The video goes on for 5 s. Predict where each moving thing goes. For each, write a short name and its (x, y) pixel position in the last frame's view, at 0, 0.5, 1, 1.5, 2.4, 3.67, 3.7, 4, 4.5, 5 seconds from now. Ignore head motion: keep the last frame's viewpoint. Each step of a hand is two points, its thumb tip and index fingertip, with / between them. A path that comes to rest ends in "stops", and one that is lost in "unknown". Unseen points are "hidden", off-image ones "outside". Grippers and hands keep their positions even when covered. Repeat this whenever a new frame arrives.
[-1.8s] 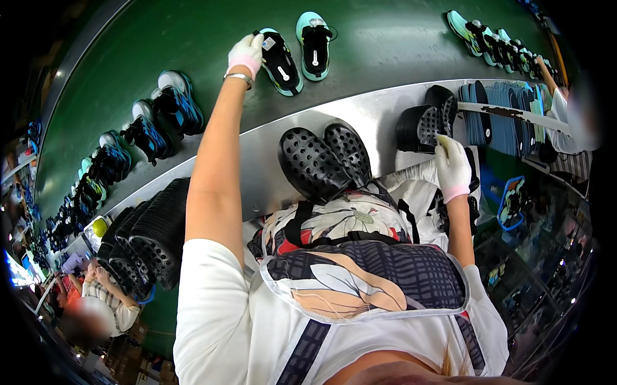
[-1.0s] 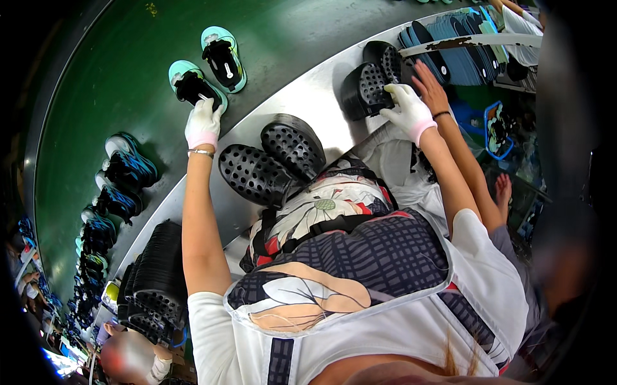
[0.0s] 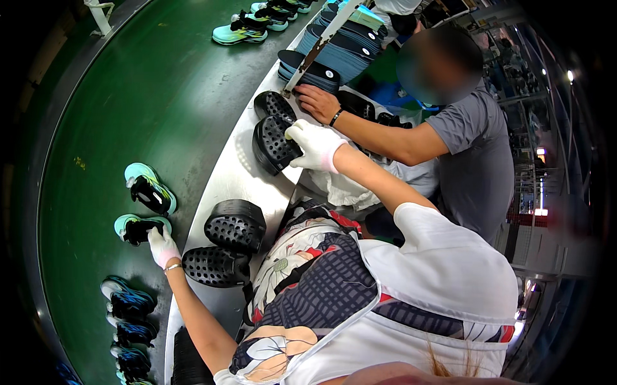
mint and black sneaker: (142, 229) (138, 231) (129, 232) (129, 232) (138, 235) (134, 246) (131, 248) (129, 257) (135, 260) (133, 265)
black perforated plastic shoe insert: (278, 141) (271, 137) (164, 212) (157, 272) (147, 240) hidden hidden hidden hidden hidden
left hand: (164, 227)/(154, 227) (162, 230)/(152, 229) (116, 251)/(130, 219) (129, 289)/(135, 264) (167, 246)/(155, 244) (167, 241)/(165, 235) (168, 244)/(165, 237) (160, 254)/(159, 256) (156, 256)/(150, 259) (154, 267)/(142, 267)
right hand: (295, 164)/(292, 138) (291, 165)/(287, 134) (203, 227)/(178, 200) (172, 278)/(152, 259) (144, 243)/(147, 223) (142, 254)/(141, 251) (142, 258)/(142, 256) (140, 262)/(141, 255) (283, 117)/(281, 110) (296, 124)/(286, 115)

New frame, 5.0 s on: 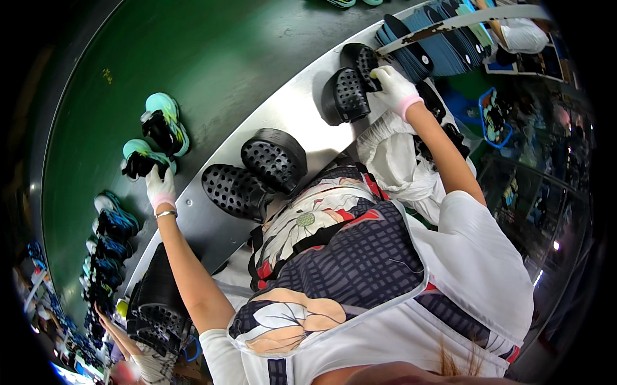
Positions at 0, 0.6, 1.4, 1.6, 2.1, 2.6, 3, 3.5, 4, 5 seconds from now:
mint and black sneaker: (166, 124) (166, 124) (166, 124) (166, 124) (171, 117) (165, 110) (167, 113) (163, 118) (157, 142) (157, 155)
black perforated plastic shoe insert: (364, 65) (237, 81) (167, 163) (166, 160) (194, 124) (168, 109) hidden hidden hidden hidden
left hand: (167, 169)/(155, 164) (158, 154)/(160, 135) (151, 176)/(153, 163) (150, 171)/(160, 158) (200, 133)/(191, 130) (199, 127)/(201, 123) (200, 124)/(199, 122) (202, 136)/(199, 131) (168, 157)/(161, 158) (153, 168)/(142, 173)
right hand: (379, 89)/(374, 76) (269, 110)/(247, 89) (177, 185)/(185, 162) (167, 180)/(181, 159) (186, 131)/(211, 119) (158, 130)/(168, 113) (162, 136)/(169, 118) (165, 128)/(166, 123) (166, 149)/(170, 126) (165, 156)/(172, 142)

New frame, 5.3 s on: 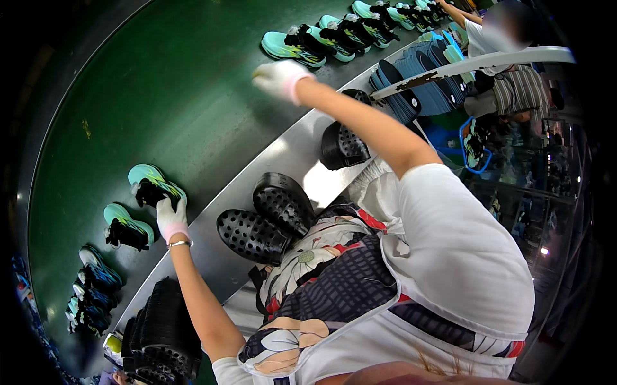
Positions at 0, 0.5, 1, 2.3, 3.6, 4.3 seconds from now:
mint and black sneaker: (157, 188) (154, 193) (155, 191) (151, 193) (140, 213) (140, 213)
mint and black sneaker: (293, 48) (293, 48) (248, 65) (183, 131) stops
mint and black sneaker: (328, 42) (324, 42) (282, 64) (189, 142) stops
black perforated plastic shoe insert: (351, 143) (351, 143) (351, 143) (353, 136) (194, 155) (179, 131)
left hand: (183, 199)/(169, 198) (176, 204)/(166, 202) (181, 201)/(171, 201) (173, 201)/(164, 203) (171, 155)/(186, 154) (211, 166)/(199, 156)
right hand: (258, 81)/(258, 79) (326, 49)/(327, 43) (267, 58)/(270, 51) (366, 157)/(366, 134) (205, 170)/(218, 150) (190, 142)/(191, 134)

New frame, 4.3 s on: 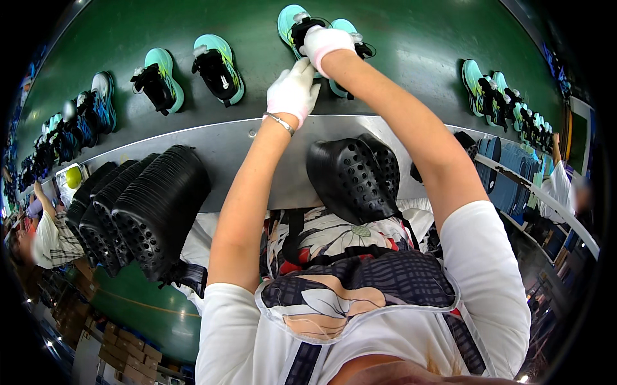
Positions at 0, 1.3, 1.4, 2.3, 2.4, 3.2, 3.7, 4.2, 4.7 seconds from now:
mint and black sneaker: (299, 35) (267, 38) (263, 39) (254, 45) stops
mint and black sneaker: (347, 56) (347, 56) (347, 56) (347, 56) (347, 56) (347, 56) (347, 56) (297, 46) (292, 45)
black perforated plastic shoe insert: (465, 151) (465, 151) (465, 151) (459, 153) (466, 159) (292, 74) (311, 73) (311, 60) hidden
left hand: (318, 87)/(313, 70) (299, 69)/(287, 57) (295, 69)/(281, 56) (277, 76)/(265, 59) (280, 77)/(266, 58) (291, 63)/(294, 47) (307, 80)/(303, 77) (316, 83)/(313, 72) (304, 81)/(300, 79)
right hand: (313, 51)/(317, 46) (365, 69)/(368, 60) (429, 94)/(429, 89) (454, 178)/(460, 170) (461, 182)/(467, 174) (313, 104)/(320, 83) (324, 91)/(337, 91) (322, 59)/(342, 67) (293, 66)/(300, 63)

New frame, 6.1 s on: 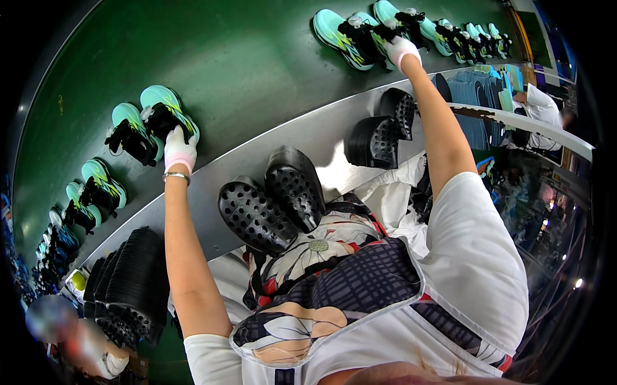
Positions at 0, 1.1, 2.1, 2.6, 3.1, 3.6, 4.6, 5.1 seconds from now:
mint and black sneaker: (170, 115) (170, 111) (148, 137) stops
mint and black sneaker: (342, 39) (194, 93) (194, 93) (194, 93) (194, 93) (185, 94) (172, 103) (164, 109)
mint and black sneaker: (375, 39) (222, 86) stops
black perforated plastic shoe insert: (383, 141) (383, 141) (392, 131) (185, 149) (204, 115) (190, 95) hidden hidden
left hand: (194, 137)/(179, 126) (196, 131)/(182, 121) (178, 130)/(163, 119) (155, 122)/(181, 114) (193, 131)/(193, 125) (221, 117)/(215, 111) (218, 120)/(216, 119) (195, 128)/(182, 118)
right hand: (382, 43)/(389, 43) (359, 97)/(358, 91) (399, 160)/(408, 134) (212, 165)/(208, 133) (213, 130)/(233, 114) (211, 102)/(212, 93) (192, 111)/(187, 108) (375, 27)/(375, 27)

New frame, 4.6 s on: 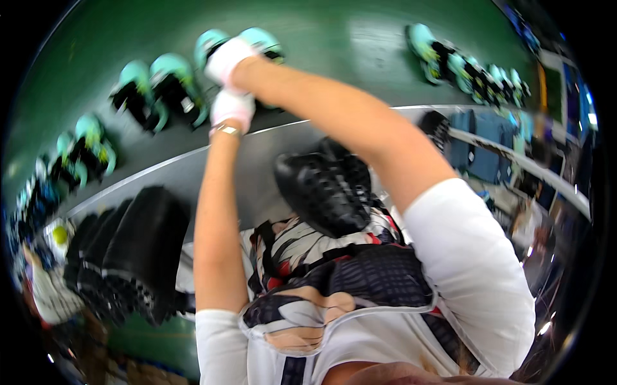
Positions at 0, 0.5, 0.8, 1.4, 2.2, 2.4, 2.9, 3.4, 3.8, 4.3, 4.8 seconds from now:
mint and black sneaker: (215, 58) (202, 62) (194, 63) (188, 69) (172, 73) stops
mint and black sneaker: (263, 51) (263, 51) (263, 51) (263, 51) (263, 51) (263, 51) (263, 51) (263, 51) (206, 66) (207, 64) (201, 65)
mint and black sneaker: (429, 53) (429, 53) (425, 57) (405, 44) stops
black perforated plastic shoe insert: (437, 134) (437, 134) (437, 134) (435, 132) (450, 128) (348, 88) (190, 108) (221, 92) (230, 93) (210, 65) hidden
left hand: (256, 88)/(253, 87) (229, 90)/(217, 76) (221, 90)/(209, 77) (208, 86)/(198, 72) (218, 61)/(213, 53) (268, 59)/(298, 57) (185, 102)/(200, 76) (216, 113)/(205, 96) (248, 102)/(237, 90) (246, 98)/(234, 90) (237, 91)/(232, 91)
right hand: (238, 71)/(233, 67) (431, 51)/(429, 50) (440, 76)/(442, 69) (425, 151)/(425, 140) (430, 140)/(437, 128) (345, 125)/(344, 111) (219, 142)/(243, 115) (244, 102)/(267, 97) (249, 89)/(274, 86) (215, 75)/(227, 71) (211, 79)/(212, 77)

